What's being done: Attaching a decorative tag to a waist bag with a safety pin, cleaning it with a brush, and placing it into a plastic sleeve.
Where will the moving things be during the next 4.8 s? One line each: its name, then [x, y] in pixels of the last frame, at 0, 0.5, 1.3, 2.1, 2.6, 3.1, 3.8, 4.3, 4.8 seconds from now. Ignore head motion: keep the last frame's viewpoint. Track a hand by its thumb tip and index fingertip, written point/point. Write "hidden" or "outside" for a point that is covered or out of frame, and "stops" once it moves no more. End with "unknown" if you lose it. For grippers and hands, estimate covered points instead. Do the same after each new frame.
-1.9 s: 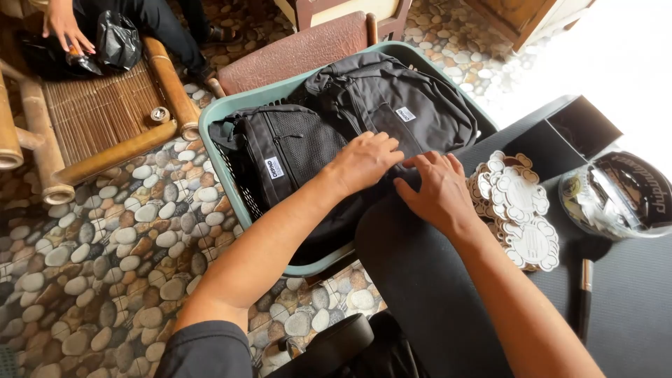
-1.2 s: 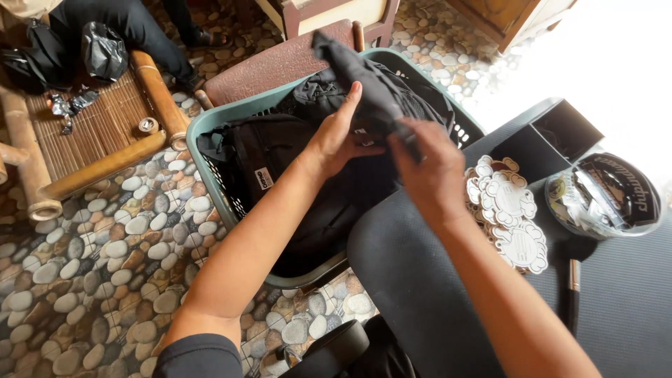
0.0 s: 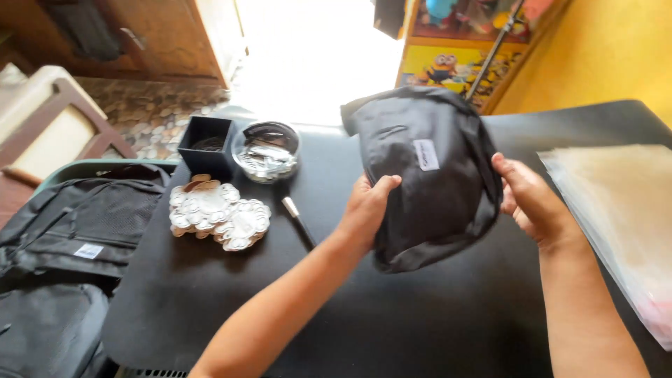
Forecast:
black waist bag with white label: [428, 176] [447, 197] [431, 189] [436, 188] [433, 187] [433, 188] [430, 185] [435, 186] [436, 185]
left hand: [398, 178]/[400, 174] [402, 190]/[397, 184] [364, 222]/[365, 197] [362, 216]/[364, 195] [367, 207]/[362, 198] [363, 208]/[363, 198] [369, 205]/[364, 200] [377, 204]/[371, 202] [380, 203]/[374, 201]
right hand: [498, 157]/[489, 169] [495, 184]/[502, 160] [471, 180]/[472, 165] [405, 201]/[403, 192] [375, 226]/[374, 211] [390, 231]/[383, 204] [395, 207]/[397, 208] [394, 217]/[396, 194] [405, 194]/[405, 191]

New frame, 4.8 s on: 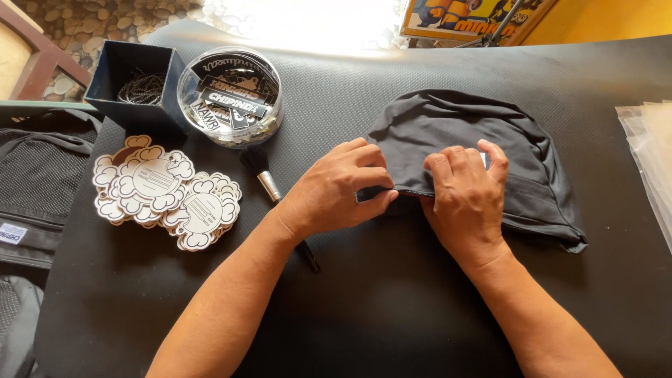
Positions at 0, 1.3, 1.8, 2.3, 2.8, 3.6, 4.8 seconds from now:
black waist bag with white label: [475, 163] [474, 161] [456, 144] [469, 135] [442, 128] [461, 137] [488, 139]
left hand: [394, 192]/[386, 189] [384, 209]/[390, 200] [397, 203]/[375, 199] [390, 216]/[379, 202] [359, 190]/[353, 185] [363, 204]/[360, 197] [400, 199]/[393, 181]
right hand: [428, 172]/[429, 169] [435, 219]/[410, 181] [431, 175]/[418, 169] [198, 73]/[206, 71] [170, 78]/[166, 77] [168, 80]/[171, 74] [161, 31]/[167, 34]

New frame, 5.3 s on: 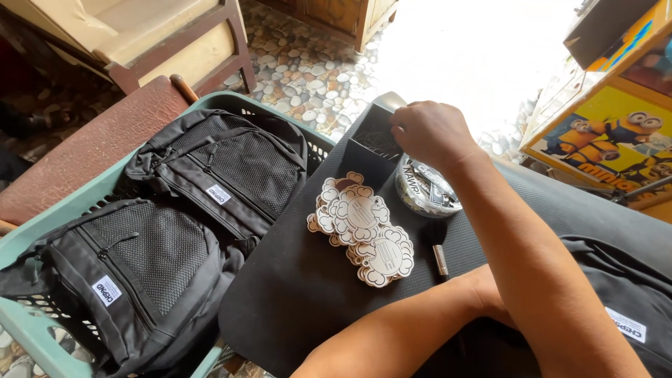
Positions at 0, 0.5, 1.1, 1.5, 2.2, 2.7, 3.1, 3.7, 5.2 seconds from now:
black waist bag with white label: [620, 299] [601, 293] [640, 282] [628, 333] stops
thin tag fastener string: hidden hidden [394, 114] [521, 203] [617, 306] [607, 288] [612, 285] [612, 297] [563, 299]
left hand: [533, 303]/[523, 286] [499, 287]/[492, 277] [537, 309]/[528, 302] [563, 298]/[539, 290] [621, 297]/[613, 295] [592, 263]/[584, 272] [591, 260]/[575, 259] [613, 293]/[601, 293] [387, 286]/[393, 268]
right hand: [401, 130]/[392, 128] [389, 132]/[394, 142] [408, 102]/[411, 105] [554, 180]/[550, 184] [624, 298]/[621, 297] [636, 314]/[629, 304] [646, 313]/[644, 300] [606, 303]/[617, 299] [567, 304]/[572, 305]

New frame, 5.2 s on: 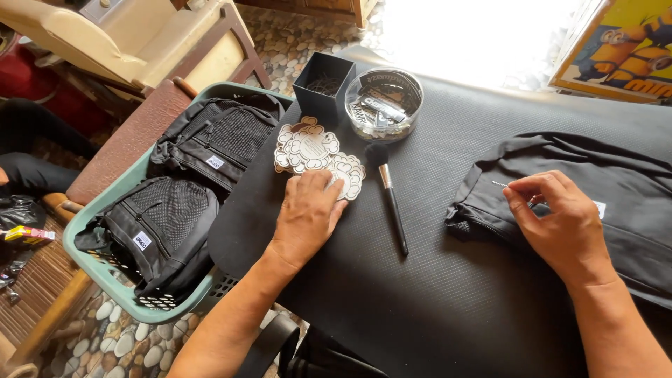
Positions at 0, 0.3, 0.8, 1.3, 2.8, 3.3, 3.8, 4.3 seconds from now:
thin tag fastener string: [506, 187] [505, 187] [514, 180] [542, 171] [505, 181] [505, 181] [504, 177] [519, 174]
skull-and-crossbones paper tag: [340, 177] [342, 177] [418, 150] [515, 142] [511, 162] [512, 161] [515, 160] [528, 162]
left hand: [342, 204]/[340, 184] [341, 188]/[339, 179] [408, 135]/[414, 139] [515, 140]/[509, 144] [506, 162]/[492, 173] [513, 163]/[498, 173] [519, 153]/[506, 170] [518, 186]/[521, 169]
right hand: [511, 191]/[514, 190] [508, 192]/[511, 191] [522, 183]/[521, 176] [548, 175]/[553, 171] [503, 191]/[504, 183] [507, 188]/[504, 182] [505, 185]/[508, 178] [521, 180]/[525, 173]

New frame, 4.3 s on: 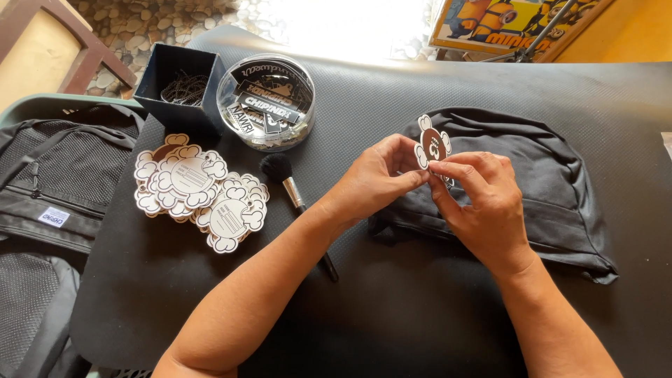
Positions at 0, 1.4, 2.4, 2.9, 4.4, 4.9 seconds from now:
thin tag fastener string: [428, 168] [404, 191] hidden hidden hidden hidden
skull-and-crossbones paper tag: [434, 150] [418, 187] [415, 182] [415, 180] [424, 174] [425, 175]
left hand: [429, 176]/[427, 155] [403, 192]/[400, 184] [375, 229]/[381, 202] [382, 221]/[383, 193] [390, 205]/[396, 202] [391, 199]/[395, 204]
right hand: [431, 173]/[434, 166] [409, 203]/[411, 194] [406, 208]/[407, 204] [402, 204]/[406, 201] [407, 207]/[416, 202] [401, 217]/[410, 215]

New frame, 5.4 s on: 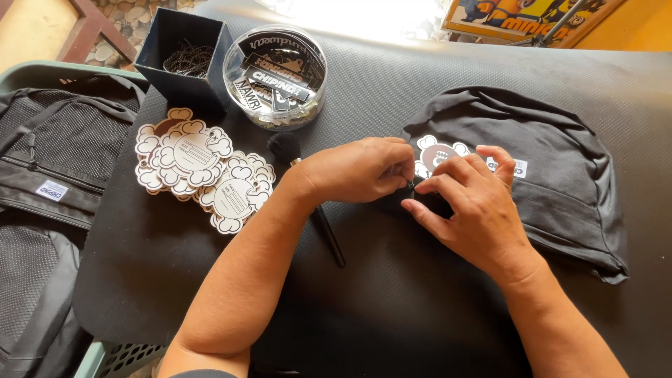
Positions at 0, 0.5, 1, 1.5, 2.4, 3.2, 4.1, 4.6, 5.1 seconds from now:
right hand: [404, 202]/[423, 193] [418, 187]/[422, 183] [419, 188]/[426, 185] [421, 190]/[423, 189] [428, 186]/[425, 180] [433, 180]/[435, 178] [431, 182]/[433, 179] [428, 178]/[431, 174] [423, 185]/[423, 180]

